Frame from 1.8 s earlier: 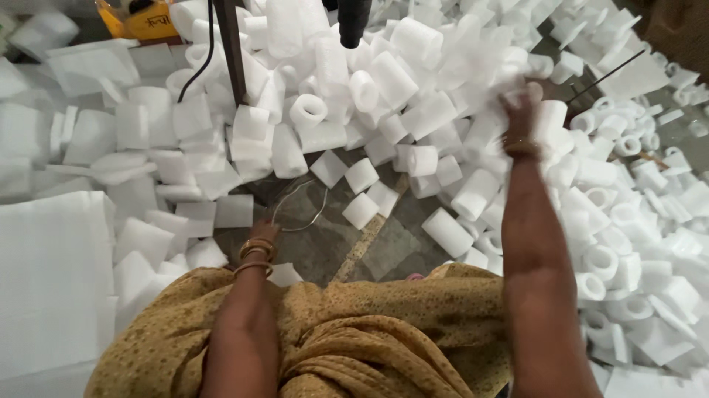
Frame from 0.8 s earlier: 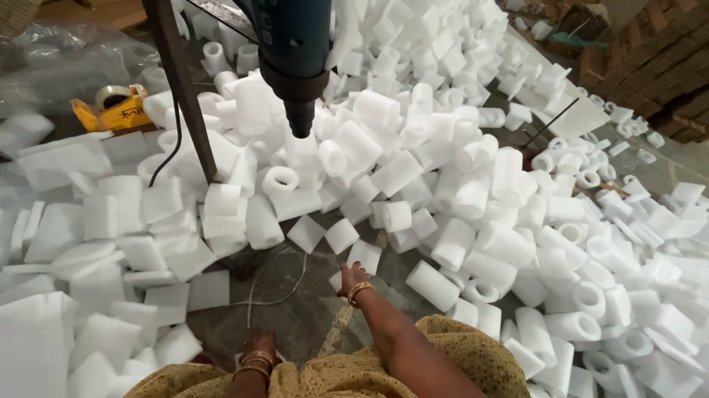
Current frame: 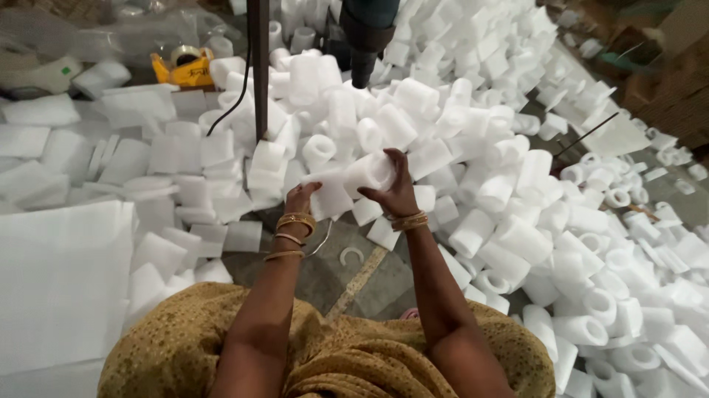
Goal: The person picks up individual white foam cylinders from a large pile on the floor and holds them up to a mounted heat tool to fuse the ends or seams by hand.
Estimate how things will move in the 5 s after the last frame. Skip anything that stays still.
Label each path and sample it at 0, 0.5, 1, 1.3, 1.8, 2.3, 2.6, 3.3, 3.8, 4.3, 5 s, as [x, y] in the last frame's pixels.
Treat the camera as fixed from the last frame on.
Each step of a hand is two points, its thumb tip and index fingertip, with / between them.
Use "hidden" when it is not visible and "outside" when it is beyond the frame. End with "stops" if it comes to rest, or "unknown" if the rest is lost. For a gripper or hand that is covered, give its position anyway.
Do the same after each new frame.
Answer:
white foam cylinder: [369, 174] [367, 167] [361, 159] [357, 121] [351, 105] [359, 134] [384, 188] [426, 232] [416, 246] [411, 255] [408, 241]
white foam square: [328, 192] [342, 185] [331, 177] [327, 139] [319, 124] [325, 142] [351, 189] [398, 223] [389, 241] [385, 241] [383, 233]
left hand: [317, 184]/[318, 187] [332, 160]/[346, 155] [309, 152]/[337, 144] [295, 120]/[338, 118] [287, 106]/[336, 105] [300, 122]/[340, 123] [338, 167]/[360, 149] [394, 224]/[403, 174] [383, 219]/[400, 176] [382, 209]/[404, 184] [388, 213]/[402, 176]
right hand: [359, 195]/[382, 158] [351, 196]/[395, 136] [351, 174]/[372, 132] [350, 136]/[368, 94] [346, 116]/[365, 70] [351, 156]/[376, 107] [384, 212]/[404, 158] [435, 236]/[438, 203] [428, 243]/[428, 219] [410, 276]/[424, 234] [397, 269]/[416, 235]

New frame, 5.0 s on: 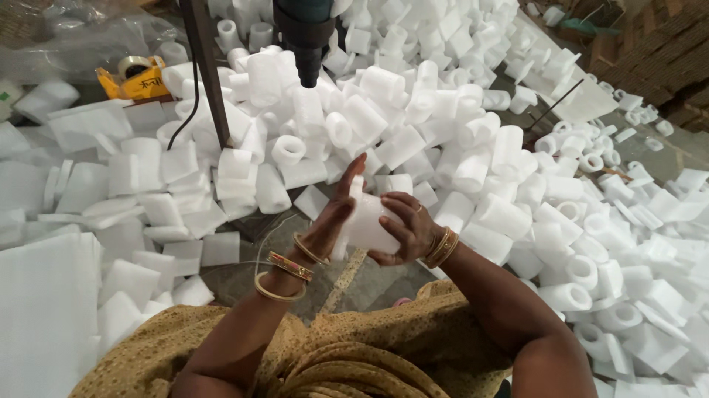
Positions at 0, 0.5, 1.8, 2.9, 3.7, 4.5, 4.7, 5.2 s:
white foam cylinder: [373, 223] [360, 211] hidden hidden hidden hidden hidden hidden
white foam square: [348, 219] [330, 207] hidden hidden hidden hidden hidden hidden
white foam cylinder: hidden hidden [513, 301] [403, 261] [381, 244] [279, 197] [280, 186] [299, 179]
white foam square: hidden hidden hidden hidden [170, 284] [266, 200] [271, 198] [273, 187]
white foam cylinder: [428, 253] [428, 253] [428, 253] [368, 237] [349, 287] stops
left hand: [349, 198]/[362, 159] [341, 182]/[349, 147] [272, 281]/[259, 273] [257, 282]/[246, 280] [195, 281]/[173, 270] [257, 180]/[268, 183] [263, 177]/[276, 186] [273, 184]/[276, 174]
right hand: [369, 253]/[381, 216] [383, 211]/[371, 182] [513, 284]/[518, 285] [404, 268]/[400, 247] [399, 253]/[381, 216] [302, 203]/[292, 186] [282, 203]/[295, 174] [296, 214]/[316, 155]

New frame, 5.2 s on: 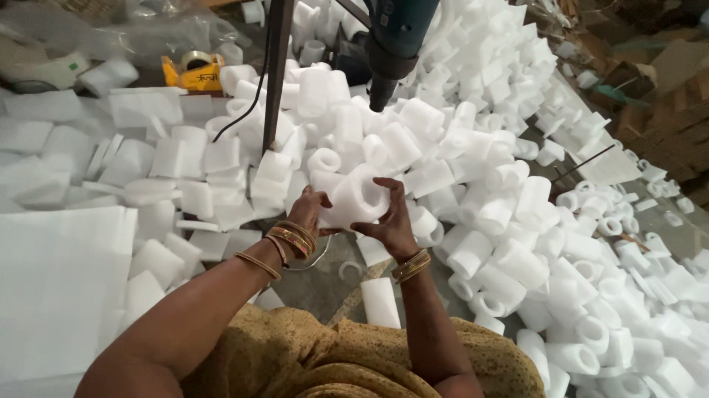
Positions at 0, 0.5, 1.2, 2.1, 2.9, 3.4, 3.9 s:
white foam cylinder: [359, 196] [372, 172] [370, 143] [362, 194] [356, 227] [344, 246] [344, 237]
white foam square: [327, 199] [341, 183] [336, 159] [332, 192] [328, 211] [313, 242] [329, 220]
left hand: [329, 196]/[330, 188] [336, 167]/[349, 170] [305, 132]/[344, 142] [315, 160]/[340, 152] [320, 192]/[344, 173] [330, 204]/[358, 188] [339, 205]/[357, 187]
right hand: [351, 228]/[377, 176] [358, 198]/[383, 147] [364, 155]/[382, 112] [350, 221]/[386, 168] [335, 253]/[374, 214] [329, 270]/[348, 252] [324, 267]/[337, 259]

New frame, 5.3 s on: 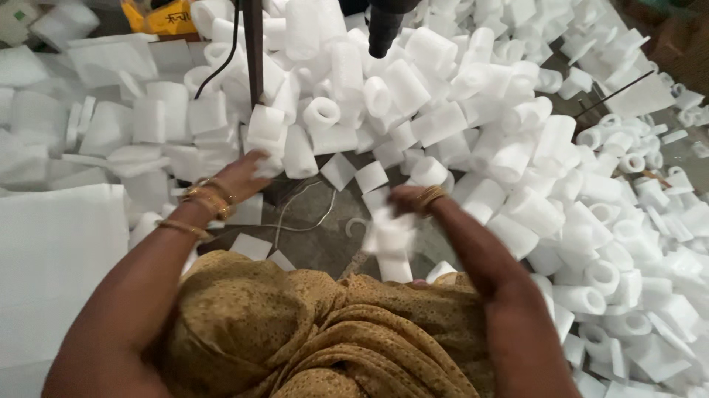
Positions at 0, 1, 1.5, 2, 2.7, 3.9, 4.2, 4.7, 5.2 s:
white foam cylinder: [394, 268] [388, 257] [388, 243] [374, 202] hidden [361, 172] [346, 133] [328, 89] [354, 173]
white foam square: hidden [176, 216] [215, 198] [260, 176] [328, 159] [328, 135] [325, 115] [323, 98] [317, 136]
left hand: [267, 185]/[263, 159] [203, 245]/[201, 213] [200, 259]/[186, 250] [250, 176]/[251, 157] [322, 142]/[329, 132] [313, 104]/[349, 115] [295, 84]/[344, 94] [286, 66]/[341, 70] [287, 96]/[330, 96]
right hand: [390, 210]/[389, 198] [388, 267]/[382, 244] [381, 265]/[377, 241] [357, 189]/[378, 182] [342, 185]/[386, 116] [344, 142]/[369, 92] [348, 116]/[372, 65] [352, 94]/[377, 37] [342, 163]/[379, 104]

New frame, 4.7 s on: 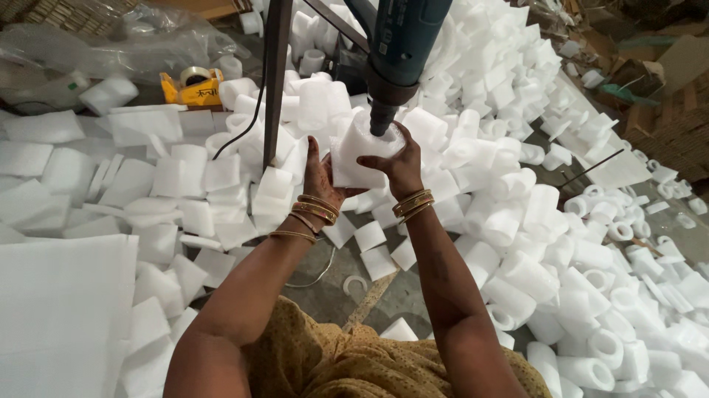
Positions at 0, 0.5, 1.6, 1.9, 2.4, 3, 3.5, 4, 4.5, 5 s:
white foam cylinder: [367, 151] [361, 194] [389, 273] [393, 272] [380, 285] [375, 269] [364, 254] [406, 288] hidden hidden
white foam square: [335, 165] [329, 195] [363, 267] [366, 265] [358, 269] [354, 257] [336, 249] [402, 271] hidden hidden
left hand: [307, 139]/[350, 143] [307, 162]/[341, 163] [360, 250]/[374, 202] [370, 248]/[381, 203] [365, 239]/[384, 212] [355, 221]/[375, 212] [354, 227]/[365, 197] [266, 250]/[260, 233] [211, 328]/[203, 316] [195, 335]/[192, 329]
right hand: [360, 162]/[381, 119] [350, 219]/[382, 170] [395, 294]/[405, 245] [401, 289]/[403, 244] [377, 317]/[399, 260] [369, 290]/[386, 266] [382, 272]/[382, 234] [417, 251]/[409, 244] [398, 275]/[401, 256] [410, 348]/[391, 330]

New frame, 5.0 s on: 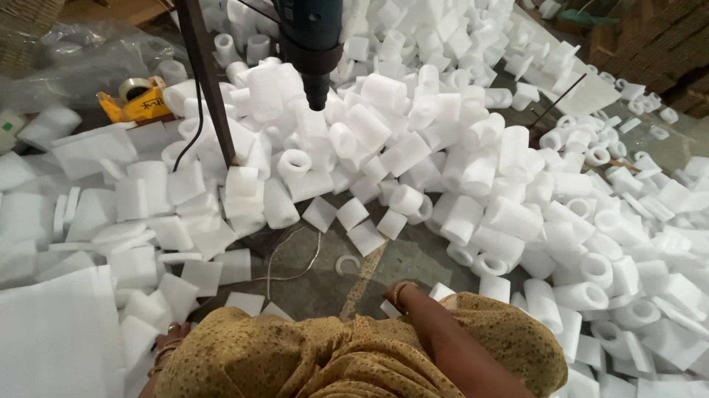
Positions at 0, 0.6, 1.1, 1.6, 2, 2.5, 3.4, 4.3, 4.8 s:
white foam cylinder: [390, 307] [351, 220] [260, 268] [201, 247] [241, 216] [280, 178] [236, 149] [242, 222] [332, 257]
white foam square: hidden [254, 215] [297, 214] [305, 204] [305, 198] [295, 178] [292, 151] [302, 206] [326, 247]
left hand: [190, 344]/[186, 339] [248, 209]/[246, 195] [295, 189]/[293, 185] [293, 176]/[302, 168] [280, 166]/[307, 162] [261, 152]/[300, 146] [246, 129]/[300, 118] [280, 170]/[302, 154] [319, 227]/[329, 187]
right hand: [406, 311]/[386, 298] [356, 211]/[365, 212] [316, 229]/[335, 200] [319, 210]/[357, 140] [320, 196]/[344, 147] [312, 176]/[328, 127] [309, 136]/[323, 89] [336, 222]/[342, 156] [353, 282]/[362, 224]

